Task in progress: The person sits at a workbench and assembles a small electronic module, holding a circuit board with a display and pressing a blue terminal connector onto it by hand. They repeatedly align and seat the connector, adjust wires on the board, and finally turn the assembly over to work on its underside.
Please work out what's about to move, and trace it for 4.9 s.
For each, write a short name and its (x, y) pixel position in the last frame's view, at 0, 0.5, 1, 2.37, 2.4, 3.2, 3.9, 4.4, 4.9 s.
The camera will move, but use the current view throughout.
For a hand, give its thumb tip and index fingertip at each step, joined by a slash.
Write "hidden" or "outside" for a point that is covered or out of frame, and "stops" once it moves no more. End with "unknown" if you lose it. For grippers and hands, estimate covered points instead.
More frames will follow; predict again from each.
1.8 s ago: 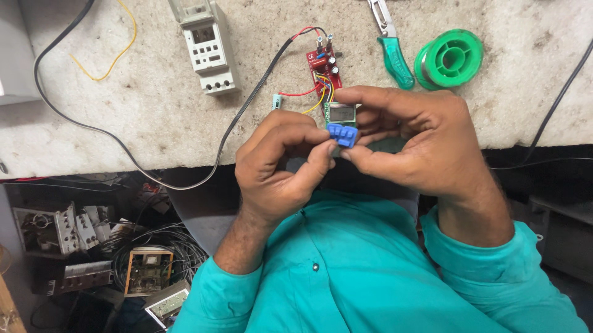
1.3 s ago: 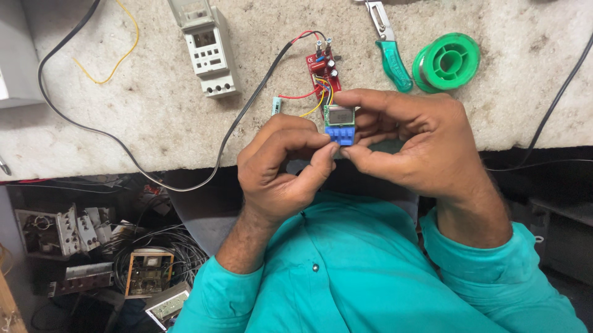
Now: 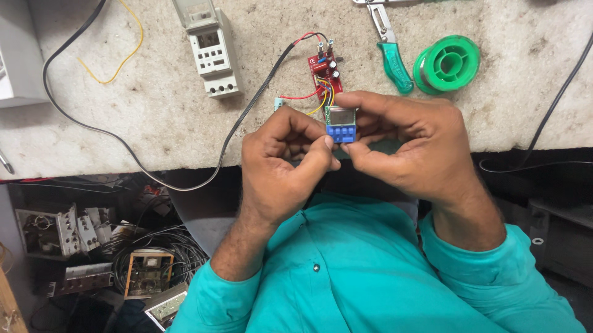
left hand: (328, 140)/(321, 137) (328, 140)/(320, 140) (330, 139)/(321, 142) (328, 141)/(317, 145) (329, 141)/(318, 144) (342, 141)/(318, 141) stops

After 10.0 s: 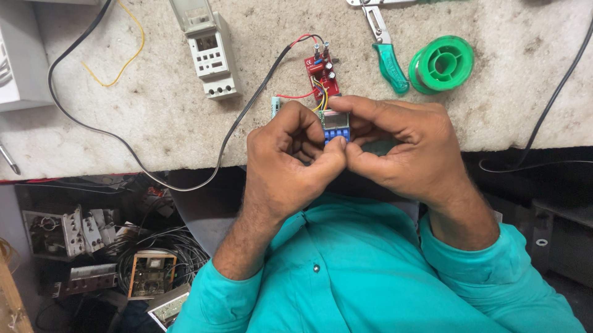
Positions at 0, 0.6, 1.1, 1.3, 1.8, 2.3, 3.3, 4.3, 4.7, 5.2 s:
left hand: (339, 140)/(317, 142) (332, 139)/(318, 143) (332, 135)/(320, 142) (331, 133)/(319, 141) (337, 134)/(315, 143) (331, 136)/(318, 142) (333, 134)/(319, 141) (330, 149)/(319, 139) (324, 135)/(314, 128) (326, 135)/(314, 129)
right hand: (347, 144)/(336, 99) (347, 144)/(335, 98) (346, 143)/(335, 100) (346, 143)/(334, 99) (346, 144)/(337, 99) (347, 144)/(336, 100) (349, 136)/(338, 103) stops

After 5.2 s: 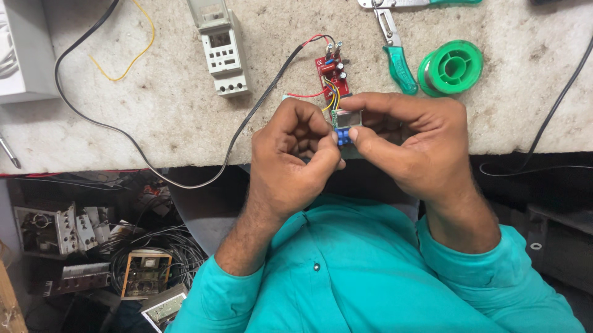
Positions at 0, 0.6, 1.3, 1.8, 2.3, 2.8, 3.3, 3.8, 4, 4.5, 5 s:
right hand: (358, 133)/(348, 104) (361, 150)/(347, 102) (362, 152)/(348, 103) (357, 132)/(347, 103) (358, 135)/(348, 104) (355, 134)/(347, 105) (352, 133)/(346, 104) (351, 135)/(345, 105) (352, 134)/(344, 104) (366, 130)/(348, 105) (365, 134)/(349, 106)

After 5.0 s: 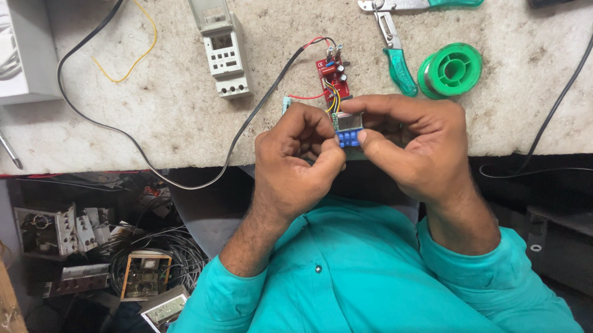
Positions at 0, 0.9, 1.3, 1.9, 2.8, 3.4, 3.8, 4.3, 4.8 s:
blue keypad-like connector: (348, 138) (347, 137) (348, 137) (345, 136) (359, 128) (351, 136) (355, 136) (354, 126) (352, 128)
green circuit board with display: (348, 123) (345, 121) (346, 121) (347, 122) (359, 111) (352, 121) (357, 119) (355, 108) (355, 110)
left hand: (333, 139)/(327, 135) (332, 137)/(325, 132) (327, 138)/(322, 126) (352, 264)/(359, 245) outside (246, 220)/(240, 213) (238, 210)/(234, 212) (238, 208)/(232, 209) (238, 207)/(232, 208)
right hand: (365, 135)/(350, 107) (364, 154)/(348, 104) (352, 150)/(350, 106) (358, 147)/(353, 108) (361, 135)/(364, 97) (358, 144)/(358, 102) (362, 147)/(365, 102) (357, 141)/(363, 90) (356, 143)/(366, 94)

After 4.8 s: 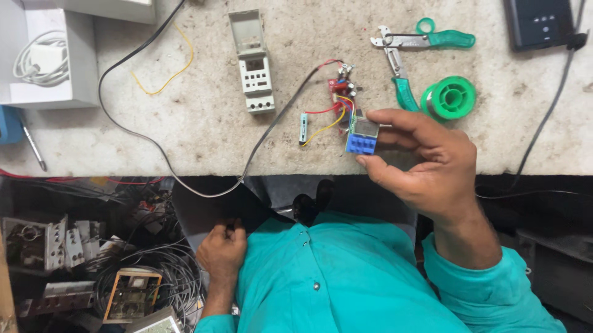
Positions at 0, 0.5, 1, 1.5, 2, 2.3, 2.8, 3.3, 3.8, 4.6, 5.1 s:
blue keypad-like connector: (361, 144) (351, 140) (348, 141) (351, 140) (347, 141) stops
green circuit board with display: (365, 129) (353, 126) (349, 127) (353, 126) (348, 126) stops
red circuit board with wires: (343, 96) (338, 82) (335, 82) (334, 87) stops
left hand: (238, 222)/(233, 223) (238, 222)/(232, 222) (256, 217)/(249, 213) (332, 140)/(336, 131) (326, 134)/(336, 136) (329, 135)/(336, 141) (331, 134)/(336, 141) (329, 134)/(336, 140) (329, 137)/(335, 140) stops
right hand: (365, 159)/(375, 115) (358, 151)/(361, 113) (357, 151)/(358, 111) (360, 151)/(359, 110) (357, 154)/(357, 109) (358, 154)/(357, 109) (375, 141)/(367, 97) (365, 139)/(358, 105) (365, 142)/(359, 106) (360, 149)/(355, 101) (356, 136)/(352, 108)

